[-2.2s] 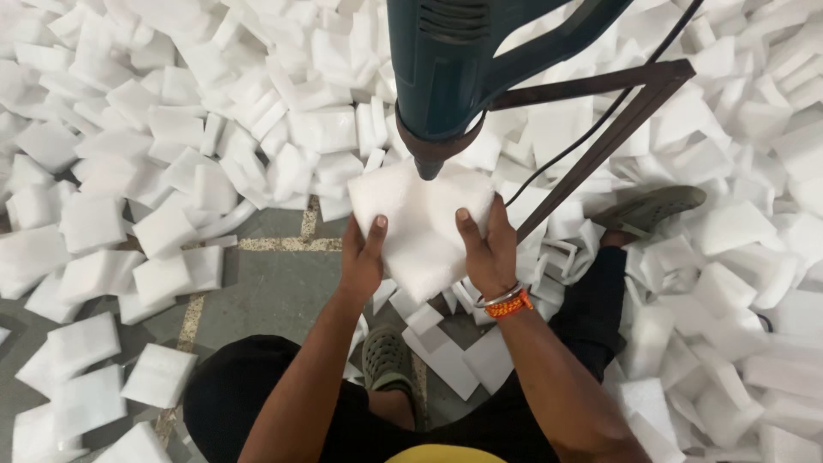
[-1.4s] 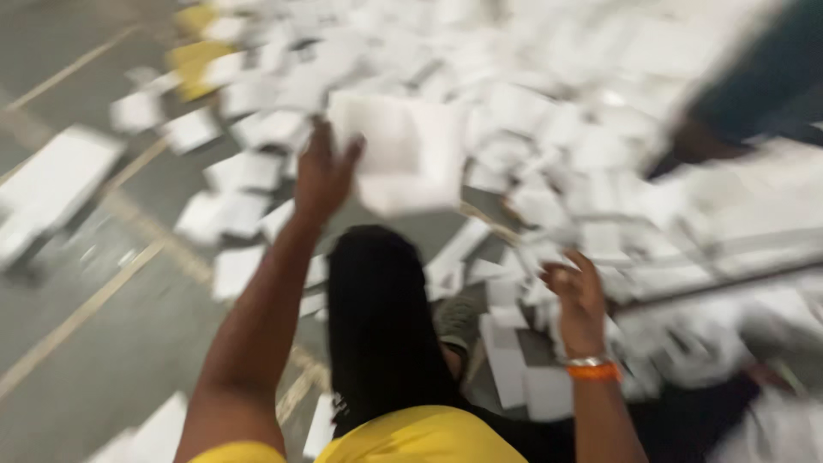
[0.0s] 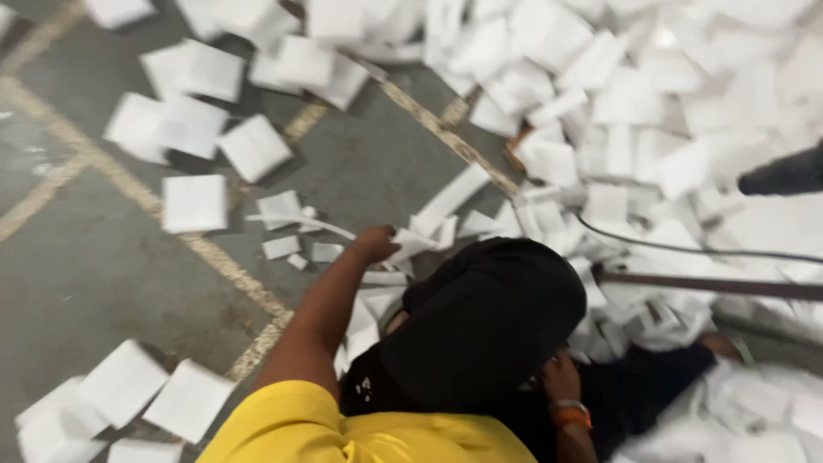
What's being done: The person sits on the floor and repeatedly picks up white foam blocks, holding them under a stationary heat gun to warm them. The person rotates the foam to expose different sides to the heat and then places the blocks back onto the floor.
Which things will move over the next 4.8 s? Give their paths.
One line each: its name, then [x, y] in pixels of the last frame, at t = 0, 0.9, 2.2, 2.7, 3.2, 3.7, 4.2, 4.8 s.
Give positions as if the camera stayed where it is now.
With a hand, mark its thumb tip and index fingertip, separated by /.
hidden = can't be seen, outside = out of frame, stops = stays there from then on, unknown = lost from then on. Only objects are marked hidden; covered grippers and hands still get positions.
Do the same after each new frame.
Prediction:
white square foam block: [255, 148] [255, 148] [266, 145] [371, 222] [388, 219] [532, 198] [639, 306] [617, 287]
white L-shaped foam piece: hidden hidden [579, 292] [578, 303] [560, 334] [627, 322] [628, 323] [607, 321]
left hand: [401, 245]/[393, 230] [518, 194]/[523, 180] [293, 185]/[270, 156] [359, 244]/[357, 193] [385, 249]/[373, 199] [508, 176]/[527, 132] [592, 325]/[587, 243] [583, 308]/[572, 235]
right hand: [534, 344]/[535, 341] [538, 342]/[541, 336] [578, 313]/[575, 307] [579, 317]/[581, 314] [571, 340]/[584, 329] [641, 339]/[674, 318] [639, 339]/[684, 317] [622, 338]/[658, 315]

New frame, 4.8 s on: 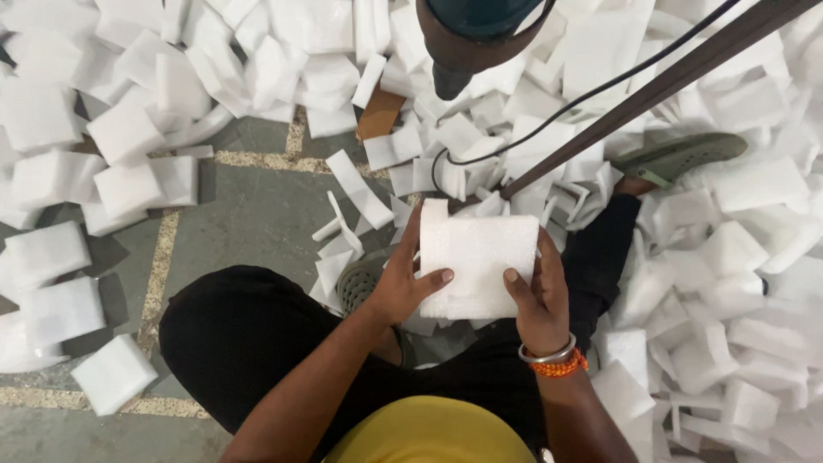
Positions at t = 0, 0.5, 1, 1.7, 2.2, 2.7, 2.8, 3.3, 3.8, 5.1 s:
white square foam block: [435, 255] [429, 240] [423, 108] [431, 165] [425, 256] [433, 265] [430, 258] [425, 249] [436, 135] [447, 245]
white L-shaped foam piece: [491, 264] [485, 249] [486, 145] [484, 172] [470, 246] [482, 254] [481, 256] [475, 242] [489, 135] [486, 232]
left hand: [456, 270]/[421, 202] [434, 235]/[426, 197] [423, 98]/[448, 89] [410, 137]/[421, 110] [416, 227]/[415, 193] [441, 321]/[421, 219] [444, 298]/[405, 204] [425, 254]/[411, 206] [429, 128]/[419, 98] [427, 238]/[420, 196]
right hand: [508, 273]/[533, 228] [507, 247]/[515, 213] [520, 116]/[509, 87] [504, 165]/[523, 128] [481, 240]/[497, 205] [526, 224]/[499, 214] [531, 229]/[510, 208] [487, 243]/[516, 200] [507, 127]/[521, 90] [495, 225]/[519, 190]

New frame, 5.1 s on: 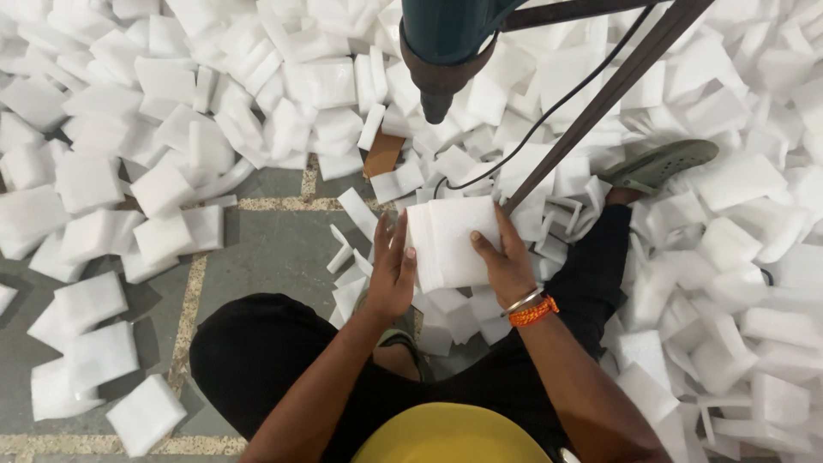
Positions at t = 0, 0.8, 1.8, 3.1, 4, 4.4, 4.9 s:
white square foam block: [423, 244] [412, 221] [397, 253] [400, 101] [367, 231] [347, 239] [352, 256]
white L-shaped foam piece: [465, 240] [460, 243] [438, 225] [455, 117] [404, 209] [408, 227] [413, 243]
left hand: [412, 248]/[403, 214] [407, 256]/[402, 238] [443, 294]/[358, 228] [395, 93]/[389, 77] [383, 249]/[345, 202] [376, 272]/[339, 231] [370, 289]/[333, 249]
right hand: [473, 234]/[492, 203] [469, 265]/[487, 241] [437, 263]/[457, 245] [458, 139]/[476, 107] [442, 258]/[436, 231] [443, 280]/[435, 264] [440, 244]/[443, 217]

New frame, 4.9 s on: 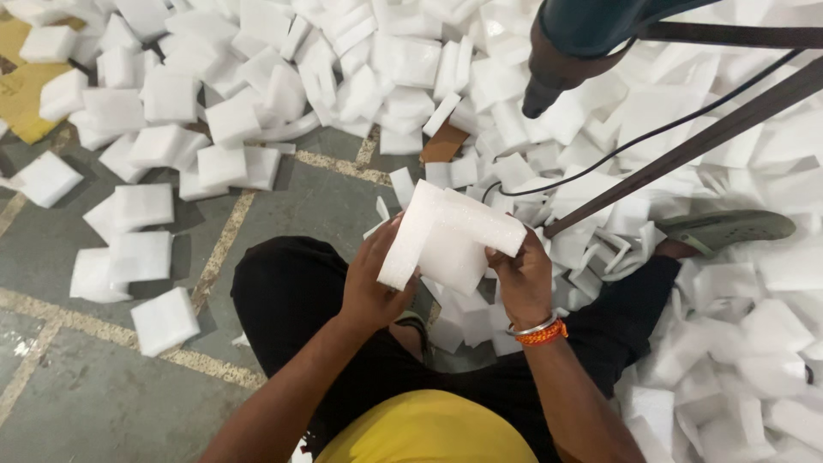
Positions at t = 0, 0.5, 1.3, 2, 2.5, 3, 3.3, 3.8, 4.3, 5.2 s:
white square foam block: [406, 234] [223, 208] hidden hidden hidden hidden hidden hidden hidden hidden
white L-shaped foam piece: [468, 238] [291, 189] hidden hidden hidden hidden hidden hidden hidden hidden
white square foam block: hidden hidden hidden hidden [364, 93] [384, 106] [410, 179] [416, 214] [479, 256] [503, 318]
left hand: [416, 270]/[396, 221] [216, 206]/[173, 181] outside [354, 237]/[347, 224] [384, 124]/[370, 94] [390, 116]/[382, 101] [380, 197]/[390, 174] [400, 199]/[403, 182] [482, 266]/[474, 239] [507, 346]/[492, 276]
right hand: [490, 247]/[500, 222] [461, 235]/[462, 213] [467, 237]/[470, 236] [489, 308]/[494, 297] [503, 301]/[507, 298] [501, 304]/[506, 302] [498, 310]/[502, 305] [496, 295]/[501, 286] [495, 274]/[487, 259] [612, 230]/[640, 216]

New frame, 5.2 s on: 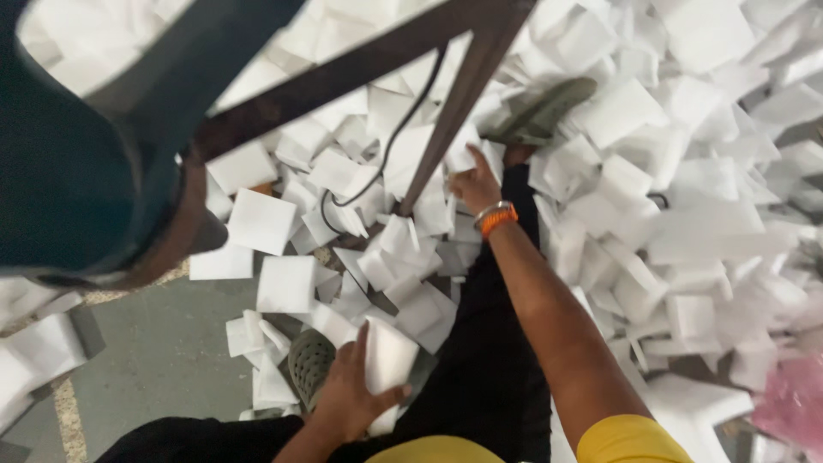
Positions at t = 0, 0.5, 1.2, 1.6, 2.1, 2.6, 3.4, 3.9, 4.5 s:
white square foam block: [388, 367] [381, 350] [327, 326] [311, 338] [332, 312] [328, 322] [321, 341] stops
white L-shaped foam piece: [463, 149] [499, 137] [453, 277] [446, 304] [423, 286] [366, 306] [288, 246] [252, 205] [274, 285]
left hand: [408, 390]/[359, 320] [401, 386]/[363, 321] [340, 337]/[308, 283] [317, 354]/[300, 290] [359, 334]/[305, 290] [334, 328]/[312, 291] [256, 303]/[225, 235] [179, 249]/[224, 208] [252, 350]/[224, 276]
right hand: [452, 178]/[468, 148] [483, 145]/[500, 136] [496, 275]/[472, 239] [476, 268]/[447, 258] [451, 292]/[444, 250] [353, 367]/[350, 347] [341, 218]/[338, 198] [315, 160]/[326, 130] [296, 260]/[309, 223]

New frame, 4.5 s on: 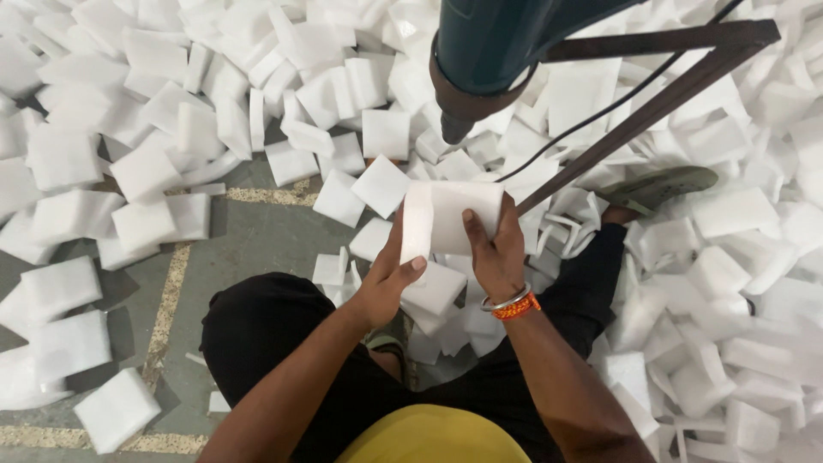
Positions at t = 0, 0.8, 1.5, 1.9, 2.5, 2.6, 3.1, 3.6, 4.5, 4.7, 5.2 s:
white square foam block: [436, 288] [436, 288] [436, 288] [436, 288] [431, 288] [451, 288] [487, 272] [440, 267] [419, 130] [427, 135] [448, 232]
white L-shaped foam piece: [451, 220] [438, 271] [569, 272] [559, 281] [548, 292] [548, 299] [529, 279] [483, 276] [476, 167] [478, 168] [482, 232]
left hand: [424, 257]/[410, 201] [367, 248]/[432, 249] [458, 337]/[455, 329] [450, 384]/[448, 383] [465, 314]/[451, 270] [459, 316]/[429, 260] [477, 275]/[456, 231] [447, 282]/[420, 220] [414, 129]/[424, 106] [417, 129]/[418, 105] [420, 214]/[416, 179]
right hand: [469, 211]/[483, 189] [523, 314]/[540, 235] [589, 291]/[584, 270] [578, 291]/[570, 286] [564, 304]/[562, 303] [565, 308]/[567, 301] [539, 294]/[563, 258] [492, 293]/[520, 243] [507, 132]/[512, 110] [510, 136]/[517, 108] [496, 223]/[510, 191]

